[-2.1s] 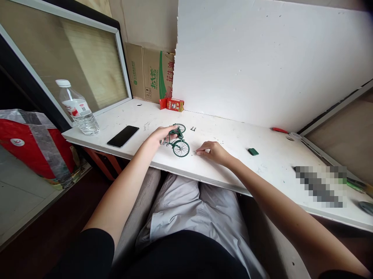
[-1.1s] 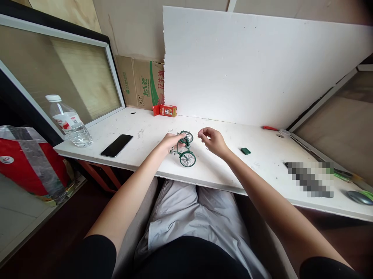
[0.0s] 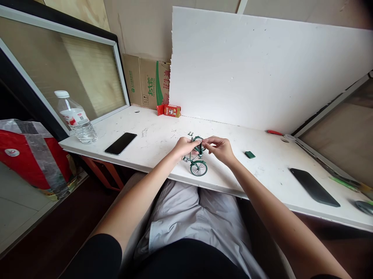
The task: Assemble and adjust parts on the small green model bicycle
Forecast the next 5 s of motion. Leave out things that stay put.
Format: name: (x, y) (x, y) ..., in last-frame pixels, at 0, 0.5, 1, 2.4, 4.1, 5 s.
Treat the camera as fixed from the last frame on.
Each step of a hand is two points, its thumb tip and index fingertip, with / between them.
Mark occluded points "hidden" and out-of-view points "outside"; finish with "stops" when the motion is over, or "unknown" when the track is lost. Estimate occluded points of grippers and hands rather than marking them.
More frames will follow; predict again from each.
green model bicycle: (196, 157) (197, 158) (198, 158) (201, 160) (194, 148) (199, 151)
right hand: (203, 143)/(202, 143) (205, 145)/(204, 143) (206, 145)/(204, 145) (208, 146)/(206, 147) (197, 142)/(194, 142) (202, 136)/(202, 137)

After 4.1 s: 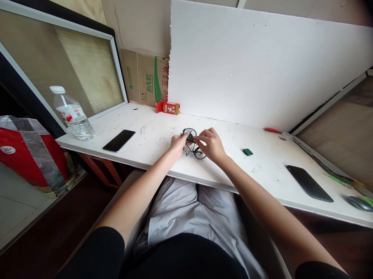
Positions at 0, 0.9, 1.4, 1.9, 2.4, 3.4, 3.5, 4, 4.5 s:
green model bicycle: (193, 146) (198, 148) (201, 151) (201, 154) (201, 153) (202, 153) stops
right hand: (196, 140)/(193, 139) (201, 133)/(201, 135) (202, 137)/(202, 138) (203, 140)/(201, 141) (201, 140)/(199, 142) (202, 137)/(204, 139) (202, 138)/(204, 140) (204, 139)/(205, 139) (205, 139)/(207, 142)

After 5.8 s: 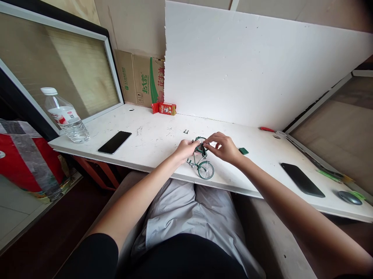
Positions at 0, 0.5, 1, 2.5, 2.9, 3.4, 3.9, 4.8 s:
green model bicycle: (201, 159) (202, 161) (201, 160) (205, 165) (205, 166) (206, 165) (202, 160) (206, 146)
left hand: (204, 139)/(202, 145) (206, 141)/(204, 147) (206, 140)/(205, 145) (211, 147)/(211, 149) (212, 147)/(212, 150) (215, 148)/(212, 151) (207, 142)/(207, 144) (210, 134)/(205, 141)
right hand: (204, 145)/(203, 145) (206, 145)/(206, 147) (206, 145)/(207, 147) (212, 151)/(209, 150) (213, 152)/(210, 150) (213, 152)/(212, 151) (205, 146)/(204, 141) (211, 139)/(210, 138)

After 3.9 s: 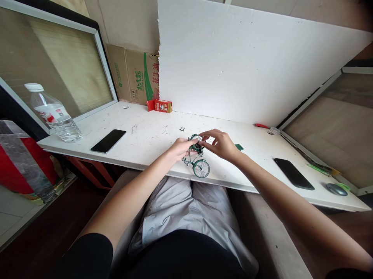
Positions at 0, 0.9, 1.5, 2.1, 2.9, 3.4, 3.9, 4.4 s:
green model bicycle: (197, 157) (201, 143) (204, 137) (203, 138) stops
left hand: (202, 139)/(202, 141) (205, 130)/(200, 138) (210, 137)/(210, 132) (210, 138)/(209, 133) (211, 140)/(208, 133) stops
right hand: (200, 143)/(199, 138) (206, 135)/(205, 135) (212, 135)/(209, 145) (211, 139)/(210, 140) (212, 141)/(209, 143) stops

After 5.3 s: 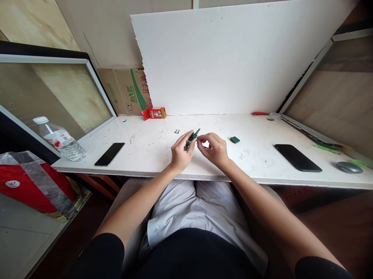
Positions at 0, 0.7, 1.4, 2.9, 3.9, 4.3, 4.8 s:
green model bicycle: (192, 139) (193, 140) (193, 141) (190, 139) (142, 144) (143, 144) (148, 145)
small green U-shaped kickstand: (177, 131) (177, 131) (177, 131) (177, 131) (163, 132) (160, 132) (176, 131)
left hand: (195, 140)/(195, 131) (196, 141)/(195, 133) (196, 142)/(196, 133) (192, 138)/(193, 130) (143, 130)/(141, 133) (145, 129)/(143, 133) (148, 131)/(147, 134)
right hand: (200, 140)/(198, 140) (201, 141)/(199, 139) (201, 141)/(199, 142) (200, 142)/(198, 141) (165, 134)/(159, 131) (162, 134)/(161, 136) (176, 127)/(173, 125)

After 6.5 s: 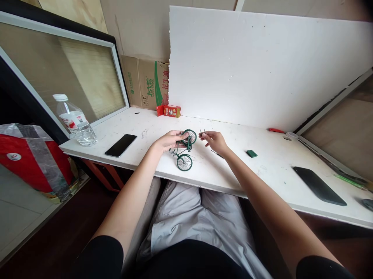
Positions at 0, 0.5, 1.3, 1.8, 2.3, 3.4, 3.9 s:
green model bicycle: (184, 150) (190, 158) (192, 161) (192, 162) (200, 166) (204, 164) (199, 163)
small green U-shaped kickstand: (202, 134) (210, 144) (209, 149) (207, 150) (208, 147) (209, 143) (208, 142)
left hand: (190, 135)/(190, 136) (200, 143)/(200, 143) (205, 147)/(203, 148) (205, 148)/(203, 149) (207, 149)/(205, 150) (207, 147)/(206, 142) (204, 146)/(205, 144)
right hand: (201, 133)/(199, 138) (212, 144)/(208, 143) (212, 148)/(207, 149) (215, 149)/(205, 150) (214, 147)/(207, 145) (213, 147)/(208, 142) (212, 148)/(207, 140)

